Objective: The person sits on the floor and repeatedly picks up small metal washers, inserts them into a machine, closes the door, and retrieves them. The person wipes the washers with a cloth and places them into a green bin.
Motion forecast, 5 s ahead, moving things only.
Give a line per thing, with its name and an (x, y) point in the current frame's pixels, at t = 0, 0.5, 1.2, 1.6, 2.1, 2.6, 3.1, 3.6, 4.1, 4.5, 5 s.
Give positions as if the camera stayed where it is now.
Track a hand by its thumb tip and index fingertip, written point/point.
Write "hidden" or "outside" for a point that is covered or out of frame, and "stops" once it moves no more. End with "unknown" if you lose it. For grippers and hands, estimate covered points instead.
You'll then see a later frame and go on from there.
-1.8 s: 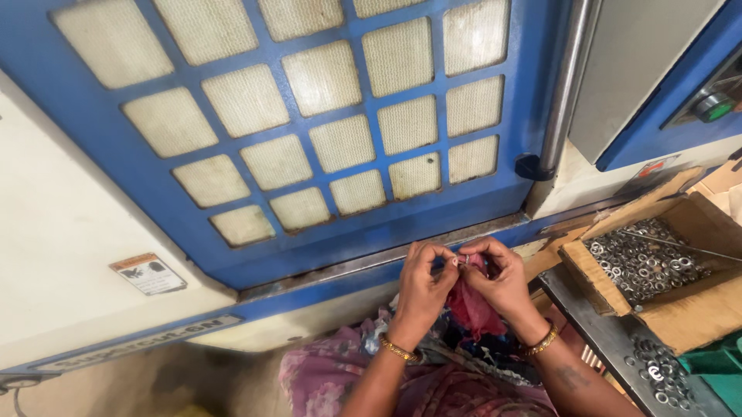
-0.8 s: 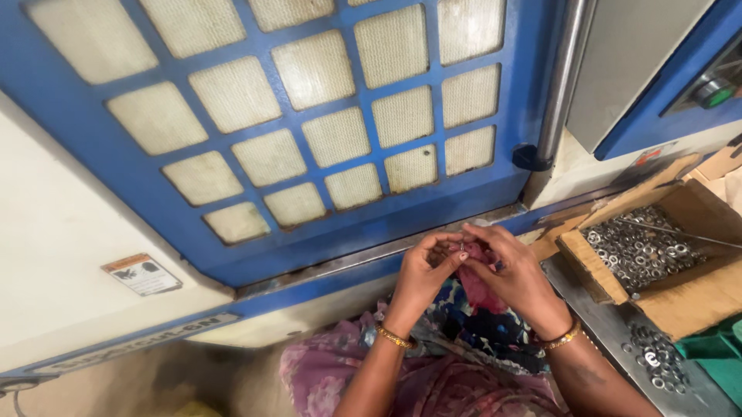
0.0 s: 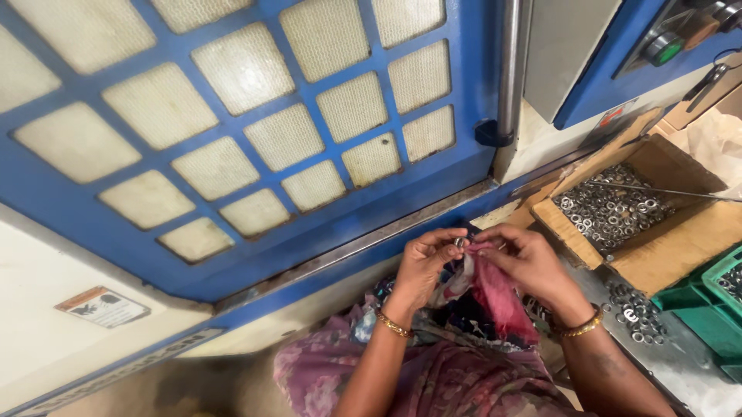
small metal washer: (460, 242) (476, 243) (616, 260) (680, 266) (703, 254) (709, 250) (588, 233) (542, 245) (524, 260) (520, 273) (516, 270)
pink cloth: (496, 292) (493, 303) (513, 318) stops
short steel gauge rod: hidden hidden hidden hidden hidden hidden (554, 244) (520, 253) (506, 264) (507, 274) (503, 272)
left hand: (457, 248)/(462, 233) (476, 253)/(477, 231) (585, 275)/(584, 263) (624, 256)/(641, 259) (600, 244)/(599, 245) (642, 216)/(641, 207) (556, 255)/(552, 238) (525, 263)/(522, 249) (510, 275)/(514, 259) (503, 283)/(514, 263) (502, 281)/(503, 263)
right hand: (482, 253)/(477, 240) (462, 270)/(457, 242) (620, 271)/(619, 262) (679, 272)/(685, 256) (702, 264)/(709, 242) (718, 256)/(708, 236) (593, 238)/(586, 217) (553, 255)/(545, 234) (525, 274)/(518, 250) (517, 290)/(508, 265) (510, 289)/(505, 261)

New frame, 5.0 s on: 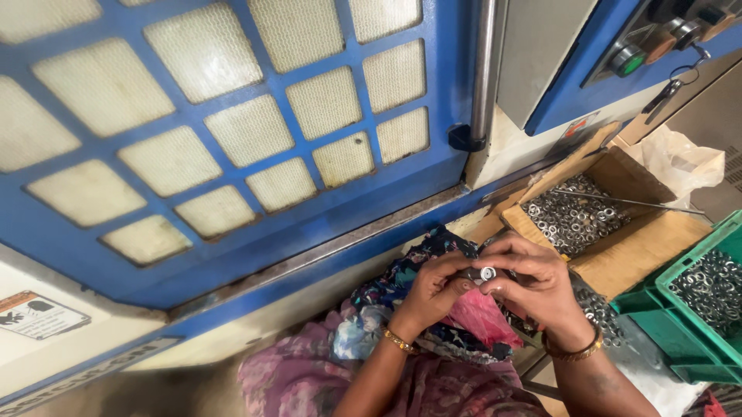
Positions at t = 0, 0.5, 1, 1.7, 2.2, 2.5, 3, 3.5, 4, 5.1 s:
small metal washer: (488, 273) (487, 290) (486, 285) (488, 293) (480, 274) (485, 290) (478, 274) (473, 275) (470, 276) (484, 257)
short steel gauge rod: (475, 276) (475, 292) (472, 285) (481, 293) (467, 277) (474, 290) (467, 278) (463, 277) (459, 279) (468, 262)
left hand: (474, 285)/(475, 267) (468, 299)/(486, 294) (475, 293)/(482, 281) (471, 299)/(485, 295) (471, 286)/(475, 265) (470, 302)/(488, 292) (465, 292)/(478, 276) (466, 284)/(468, 267) (464, 290)/(465, 273) (462, 272)/(454, 259)
right hand: (482, 292)/(478, 264) (493, 309)/(465, 283) (479, 306)/(471, 279) (488, 308)/(471, 267) (471, 286)/(487, 237) (492, 304)/(479, 239) (475, 288)/(484, 237) (477, 281)/(478, 240) (475, 281)/(475, 232) (474, 269)/(469, 251)

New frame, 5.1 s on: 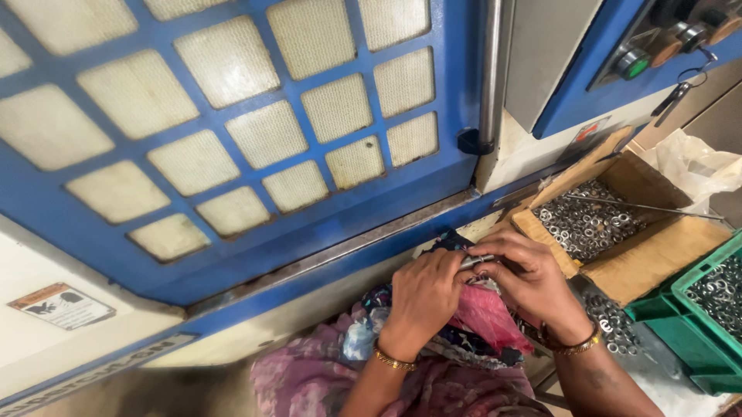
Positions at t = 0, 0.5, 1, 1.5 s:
small metal washer: (489, 257) (532, 237) (544, 249) (677, 265)
short steel gauge rod: (473, 262) (473, 265) (503, 266) (579, 302)
left hand: (468, 271)/(459, 259) (474, 272)/(465, 260) (507, 273)/(497, 264) (581, 310)/(572, 301)
right hand: (479, 269)/(474, 251) (531, 245)/(531, 226) (553, 259)/(550, 238) (681, 271)/(679, 253)

